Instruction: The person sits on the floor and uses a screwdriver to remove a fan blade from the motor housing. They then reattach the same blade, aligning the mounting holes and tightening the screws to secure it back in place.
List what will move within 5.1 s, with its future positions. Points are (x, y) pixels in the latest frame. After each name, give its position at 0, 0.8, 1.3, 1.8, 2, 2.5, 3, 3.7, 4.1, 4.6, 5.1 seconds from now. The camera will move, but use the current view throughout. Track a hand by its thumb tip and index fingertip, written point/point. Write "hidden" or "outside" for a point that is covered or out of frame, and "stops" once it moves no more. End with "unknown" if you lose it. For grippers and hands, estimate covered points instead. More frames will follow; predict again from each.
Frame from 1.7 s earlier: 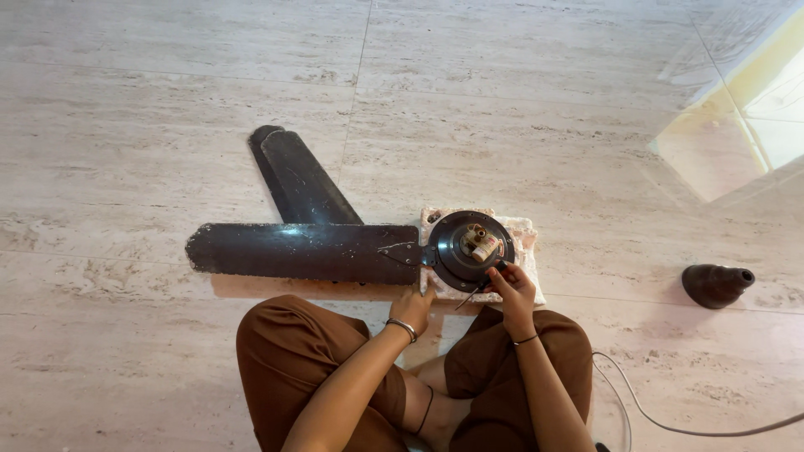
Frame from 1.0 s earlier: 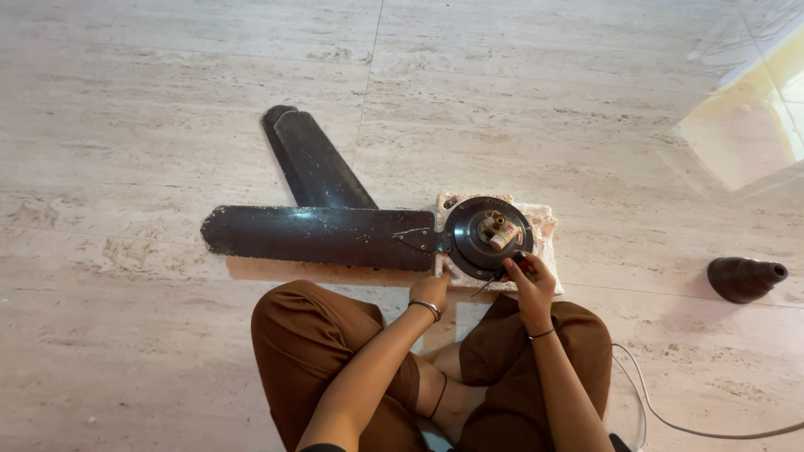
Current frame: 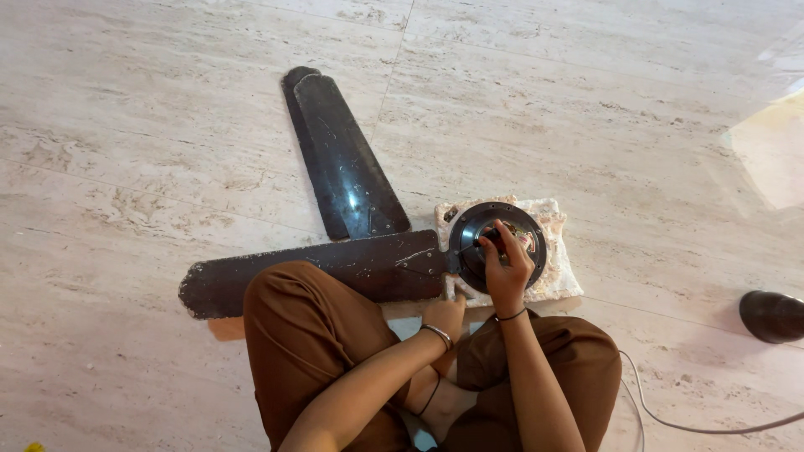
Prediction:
black-handled screwdriver: (481, 244) (480, 248) (476, 247) (476, 246) (476, 246) (476, 247) (481, 248) (474, 256) (463, 261) (457, 260) (450, 261)
dark fan blade with chipped edges: (313, 270) (310, 276) (311, 269) (315, 261) (315, 264) (296, 265) stops
left hand: (454, 316)/(456, 306) (420, 288)/(423, 304) (419, 286)/(422, 298) (420, 280)/(419, 290) (461, 294)/(449, 308) (467, 287)/(460, 299) (463, 294)/(461, 293) (443, 306)/(441, 309) (441, 253)/(443, 237) (455, 258)/(457, 251) (452, 257)/(458, 254)
right hand: (487, 239)/(498, 219) (483, 245)/(492, 228) (475, 247)/(486, 227) (476, 249)/(485, 225) (474, 249)/(482, 225) (474, 251)/(484, 226) (483, 252)/(492, 232) (479, 245)/(480, 230) (473, 254)/(473, 241) (452, 258)/(454, 243) (454, 265)/(451, 247)

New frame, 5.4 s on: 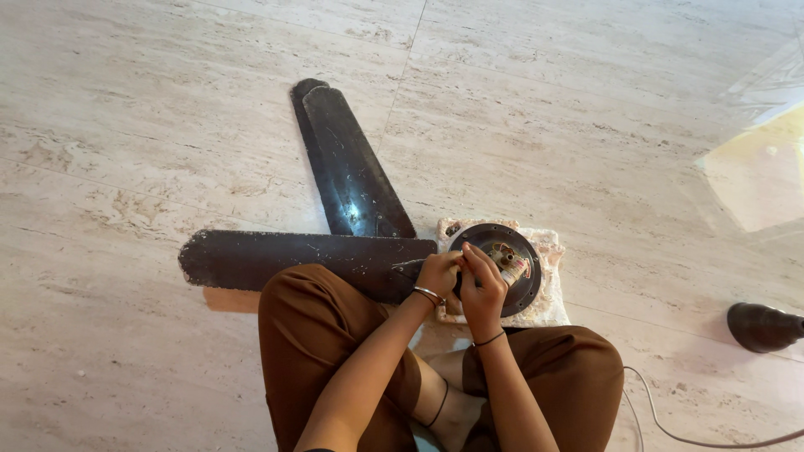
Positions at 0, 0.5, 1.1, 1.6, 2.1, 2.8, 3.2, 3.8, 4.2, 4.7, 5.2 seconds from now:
black-handled screwdriver: (460, 262) (465, 260) (470, 263) (473, 264) (471, 260) (481, 268) (483, 264) (476, 262) stops
left hand: (460, 262)/(465, 256) (457, 252)/(469, 232) (467, 255)/(477, 239) (467, 255)/(477, 240) (460, 248)/(474, 234) (477, 260)/(473, 251) (478, 256)/(470, 257) (487, 245)/(469, 258) (481, 245)/(472, 256) (471, 245)/(466, 252) (485, 258)/(477, 251)
right hand: (463, 260)/(465, 245) (468, 257)/(469, 245) (470, 255)/(478, 247) (473, 258)/(478, 247) (476, 259)/(476, 244) (480, 267)/(479, 252) (486, 268)/(483, 259) (472, 264)/(474, 246) (470, 265)/(473, 251) (469, 264)/(470, 255) (464, 266)/(468, 259)

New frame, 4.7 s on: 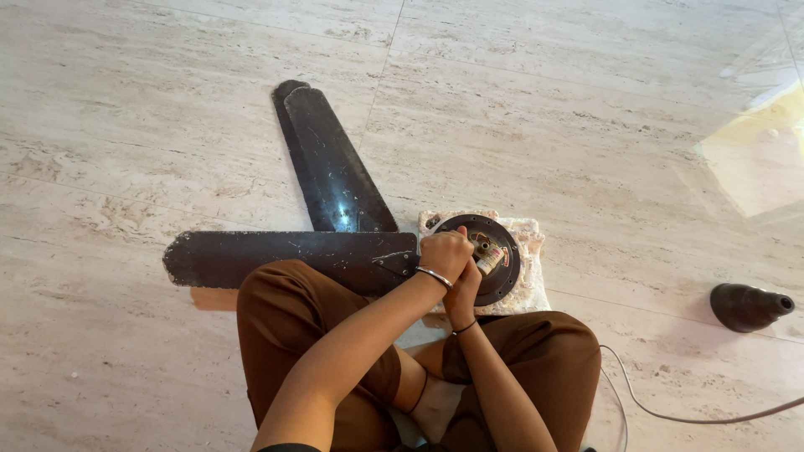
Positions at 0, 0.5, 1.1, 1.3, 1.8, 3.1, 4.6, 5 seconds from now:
black-handled screwdriver: (455, 260) (454, 260) (451, 257) (448, 256) (449, 253) (446, 251) (441, 252) (428, 261)
dark fan blade with chipped edges: (291, 259) (291, 259) (291, 259) (291, 259) (291, 259) (290, 253) (283, 284) (285, 285)
left hand: (452, 241)/(447, 248) (465, 253)/(457, 247) (470, 254)/(448, 250) (471, 239)/(445, 245) (410, 270)/(410, 271) (405, 274)/(414, 253) (410, 288)/(413, 261) (414, 287)/(414, 260)

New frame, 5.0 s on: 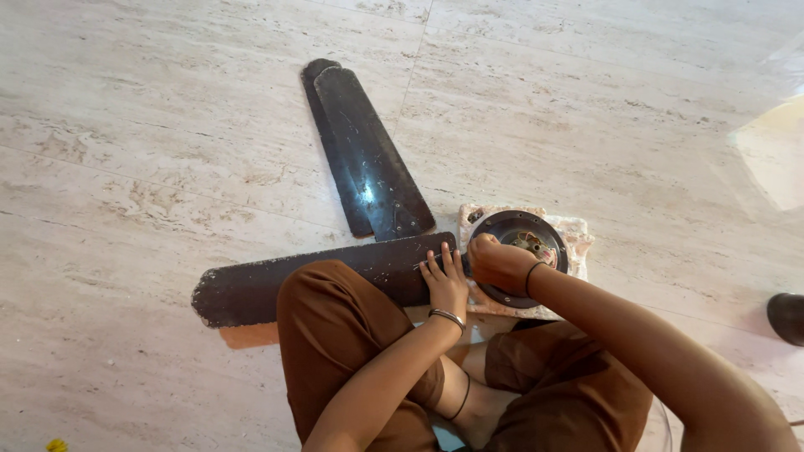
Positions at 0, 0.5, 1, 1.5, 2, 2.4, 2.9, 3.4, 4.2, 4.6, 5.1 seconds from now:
black-handled screwdriver: (479, 254) (477, 250) (472, 252) (481, 246) (487, 249) (482, 248) (484, 251) (485, 251) (475, 249) (479, 248) (480, 234)
left hand: (454, 276)/(455, 248) (458, 278)/(456, 250) (462, 279)/(455, 251) (456, 284)/(453, 251) (452, 282)/(455, 251) (459, 276)/(459, 249) (459, 278)/(458, 248) (460, 278)/(459, 248) (466, 283)/(458, 254) (467, 290)/(462, 250) (464, 279)/(458, 249)
right hand: (491, 262)/(501, 254) (490, 259)/(501, 256) (482, 264)/(489, 261) (488, 261)/(490, 260) (499, 264)/(501, 263) (488, 263)/(489, 261) (490, 264)/(495, 264) (493, 265)/(500, 267) (470, 267)/(474, 261) (478, 267)/(481, 259) (486, 249)/(489, 247)

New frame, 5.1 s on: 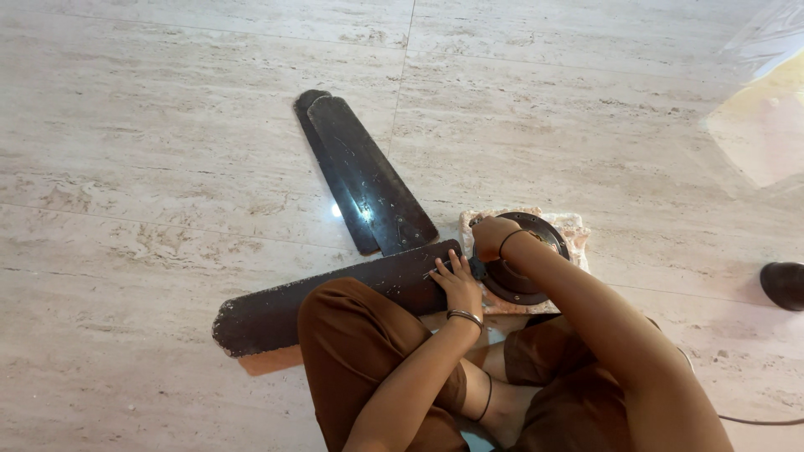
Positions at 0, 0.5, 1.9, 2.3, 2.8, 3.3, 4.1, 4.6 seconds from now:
black-handled screwdriver: (481, 237) (481, 230) (479, 245) (477, 244) (482, 248) (538, 265) (545, 262) (524, 250)
dark fan blade with chipped edges: (339, 294) (339, 295) (339, 294) (343, 294) (346, 293) (349, 296) (380, 297) (380, 297)
left hand: (470, 284)/(461, 255) (465, 286)/(461, 257) (467, 286)/(461, 257) (471, 284)/(464, 255) (471, 286)/(465, 254) (486, 267)/(488, 265) (492, 249)/(496, 243) (507, 241)/(516, 237)
right hand: (488, 251)/(491, 249) (498, 250)/(507, 249) (486, 262)/(487, 258) (487, 271)/(485, 261) (481, 267)/(483, 261) (541, 280)/(536, 260) (541, 262)/(552, 242) (515, 249)/(527, 242)

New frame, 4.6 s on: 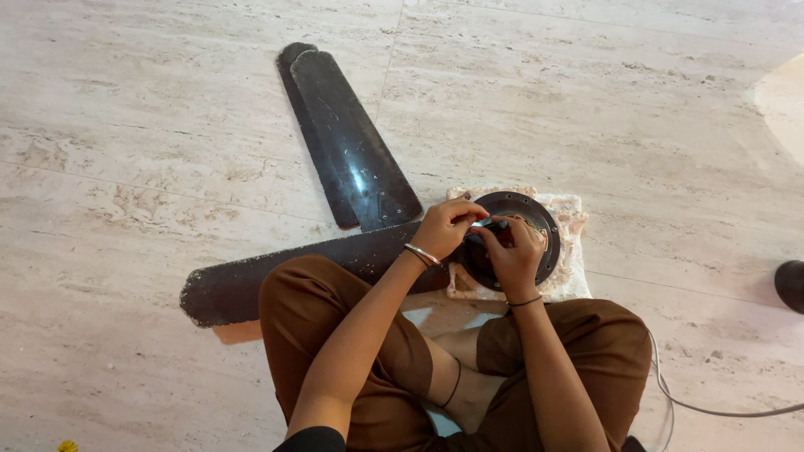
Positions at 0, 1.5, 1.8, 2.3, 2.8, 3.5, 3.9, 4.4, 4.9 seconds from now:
black-handled screwdriver: (490, 229) (481, 243) (482, 242) (480, 243) (486, 242) (481, 242) (473, 242) stops
left hand: (474, 217)/(484, 214) (469, 247)/(474, 242) (471, 249)/(470, 235) (470, 248)/(465, 234) (485, 245)/(482, 237) (483, 234)/(487, 225) (488, 229)/(465, 230) (479, 231)/(476, 216) (486, 233)/(480, 219)
right hand: (478, 228)/(493, 220) (474, 246)/(479, 246) (475, 246)/(480, 246) (473, 246)/(475, 244) (475, 245)/(478, 247) (469, 244)/(469, 240) stops

